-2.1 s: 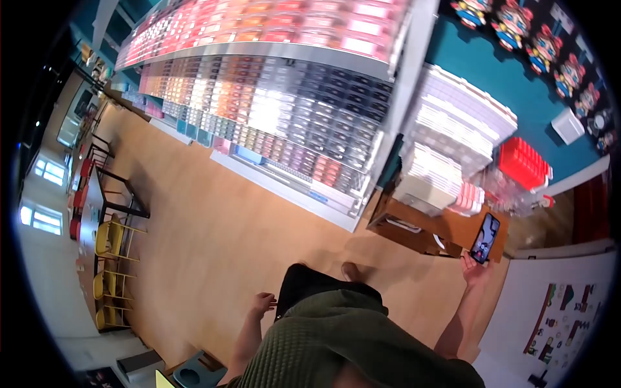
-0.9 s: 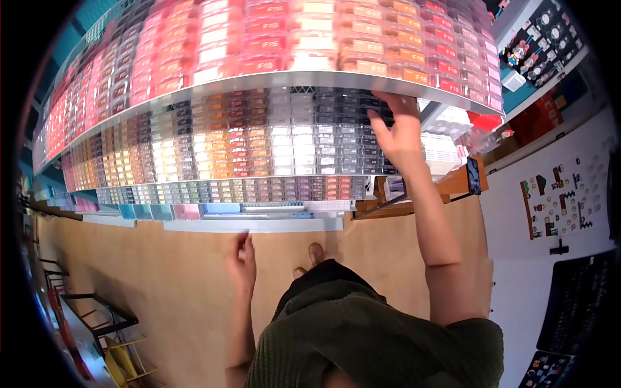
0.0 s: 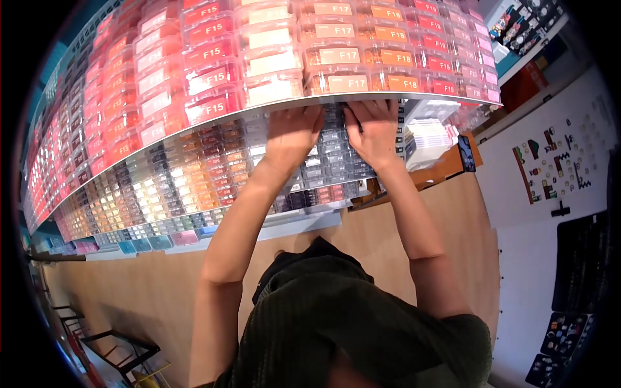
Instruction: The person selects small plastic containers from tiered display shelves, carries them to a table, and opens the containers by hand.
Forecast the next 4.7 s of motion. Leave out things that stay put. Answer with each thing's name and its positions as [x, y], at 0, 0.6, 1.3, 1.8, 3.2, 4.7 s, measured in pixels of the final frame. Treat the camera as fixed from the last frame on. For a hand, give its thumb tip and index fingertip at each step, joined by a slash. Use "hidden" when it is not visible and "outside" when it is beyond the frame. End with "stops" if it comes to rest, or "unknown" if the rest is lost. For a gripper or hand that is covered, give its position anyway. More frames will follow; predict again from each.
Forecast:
small container of gray beads: hidden hidden hidden hidden [215, 225] [204, 248]
left hand: [320, 111]/[320, 93] [311, 98]/[308, 88] [328, 82]/[325, 59] [330, 83]/[327, 51] [200, 227]/[200, 206] [184, 239]/[196, 239]
right hand: [349, 112]/[349, 97] [359, 86]/[360, 77] [359, 76]/[355, 63] [344, 73]/[341, 56] [230, 235]/[202, 213] [215, 263]/[199, 238]

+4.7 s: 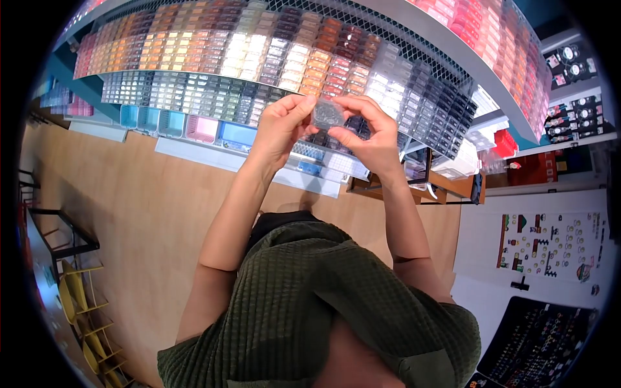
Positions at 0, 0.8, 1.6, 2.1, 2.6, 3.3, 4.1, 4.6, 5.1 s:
small container of gray beads: [328, 114] [332, 113] [340, 116] [334, 137] [347, 143] [345, 123] [302, 117] [282, 120] [281, 129]
small container of dark gray beads: hidden hidden hidden hidden [459, 96] [363, 99] [329, 107] [307, 112] [308, 121]
left hand: [308, 96]/[315, 105] [315, 101]/[321, 99] [325, 106]/[329, 98] [328, 104]/[352, 117] [340, 114]/[362, 129] [352, 99]/[356, 101] [273, 85]/[317, 97] [250, 93]/[301, 97] [259, 94]/[302, 102]
right hand: [330, 133]/[337, 101] [336, 131]/[342, 98] [341, 130]/[352, 101] [424, 104]/[436, 87] [452, 94]/[460, 84] [375, 115]/[375, 96] [336, 119]/[340, 92] [316, 124]/[317, 96] [315, 134]/[318, 108]

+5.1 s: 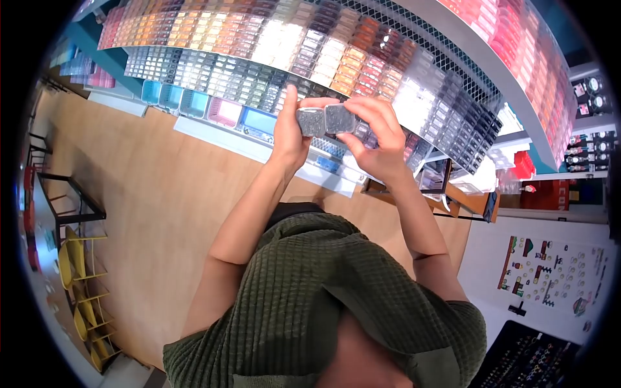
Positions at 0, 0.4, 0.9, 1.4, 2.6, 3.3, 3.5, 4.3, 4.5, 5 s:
small container of gray beads: [310, 122] [322, 123] [351, 147] [351, 153] [343, 152] [374, 129] [356, 121] [286, 118] [279, 115] [293, 113]
small container of dark gray beads: [340, 118] [353, 121] [379, 139] [500, 118] hidden hidden hidden hidden hidden hidden
small container of medium gray beads: hidden hidden hidden hidden hidden [398, 115] [382, 108] [314, 104] [317, 102] [325, 110]
left hand: [292, 84]/[335, 98] [321, 90]/[341, 110] [360, 122]/[363, 131] [355, 129]/[363, 138] [347, 129]/[356, 137] [385, 101]/[395, 97] [361, 88]/[375, 95] [267, 83]/[299, 98] [253, 80]/[298, 100] [267, 72]/[314, 93]
right hand: [345, 132]/[352, 106] [354, 136]/[357, 111] [388, 151]/[396, 133] [494, 106]/[502, 99] [474, 92]/[475, 84] [402, 129]/[414, 98] [387, 124]/[398, 93] [324, 121]/[323, 89] [324, 121]/[324, 87] [332, 129]/[333, 95]

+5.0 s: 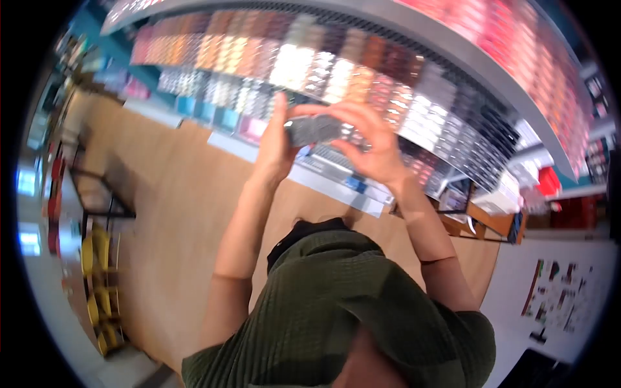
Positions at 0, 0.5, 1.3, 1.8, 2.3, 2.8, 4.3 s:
small container of gray beads: [300, 131] [333, 167] [336, 170] [373, 149] [338, 144] [338, 143] [376, 167]
small container of medium gray beads: [326, 128] [501, 111] hidden hidden hidden hidden hidden
small container of light gray beads: hidden hidden [473, 93] [398, 118] [363, 114] [355, 130] hidden
left hand: [275, 95]/[319, 112] [323, 136]/[353, 153] [327, 140]/[354, 154] [384, 124]/[385, 121] [349, 118]/[352, 115] [334, 107]/[351, 119] [380, 139]/[389, 153]
right hand: [334, 146]/[331, 114] [494, 113]/[500, 104] [472, 100]/[477, 89] [410, 126]/[407, 108] [374, 129]/[379, 101] [358, 142]/[359, 118] [524, 133]/[525, 119]

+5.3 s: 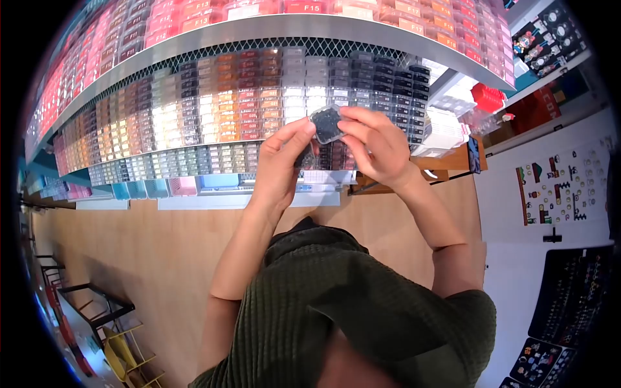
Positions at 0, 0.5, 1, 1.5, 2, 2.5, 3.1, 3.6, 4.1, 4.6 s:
small container of gray beads: [304, 157] [300, 163] [297, 180] [292, 184] [289, 181] [269, 169] [250, 181] [289, 184] [282, 188] [274, 195]
small container of black beads: hidden hidden hidden hidden [407, 65] [281, 128] [256, 145] hidden hidden hidden
left hand: [311, 128]/[317, 121] [303, 135]/[312, 127] [299, 150]/[312, 150] [294, 155]/[306, 157] [292, 150]/[302, 146] [266, 137]/[271, 115] [239, 151]/[252, 137] [286, 152]/[299, 142] [280, 159]/[291, 150] [271, 166]/[282, 158]
right hand: [347, 134]/[346, 122] [335, 143]/[329, 135] [419, 66]/[413, 48] [429, 68]/[420, 51] [407, 74]/[405, 52] [293, 145]/[289, 126] [272, 161]/[260, 139] [422, 64]/[419, 40] [429, 74]/[418, 43] [364, 57]/[361, 45]

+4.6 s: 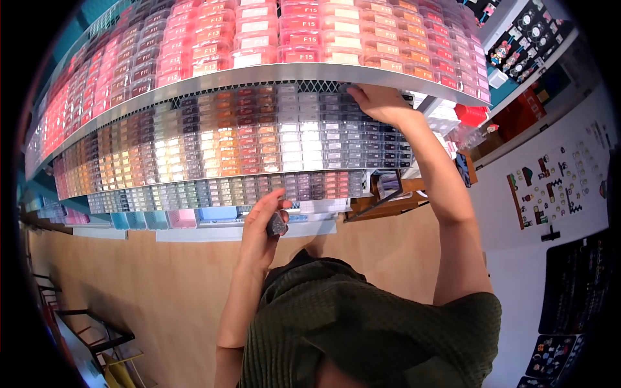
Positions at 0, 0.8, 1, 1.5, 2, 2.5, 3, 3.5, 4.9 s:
small container of gray beads: [277, 225] [262, 234] [258, 233] [252, 233] [245, 235] [237, 245] [232, 249] [224, 254] [244, 239]
left hand: [272, 198]/[282, 190] [256, 208]/[266, 201] [253, 208]/[263, 202] [245, 208]/[256, 203] [239, 210]/[250, 205] [229, 222]/[240, 222] [224, 228]/[234, 228] [214, 236]/[224, 235] [234, 220]/[250, 222]
right hand: [352, 91]/[348, 79] [314, 103]/[310, 90] [312, 102]/[311, 88] [292, 98]/[296, 82] [263, 98]/[262, 73] [222, 102]/[223, 86] [201, 104]/[200, 83] [179, 115]/[175, 99] [214, 183]/[199, 172]

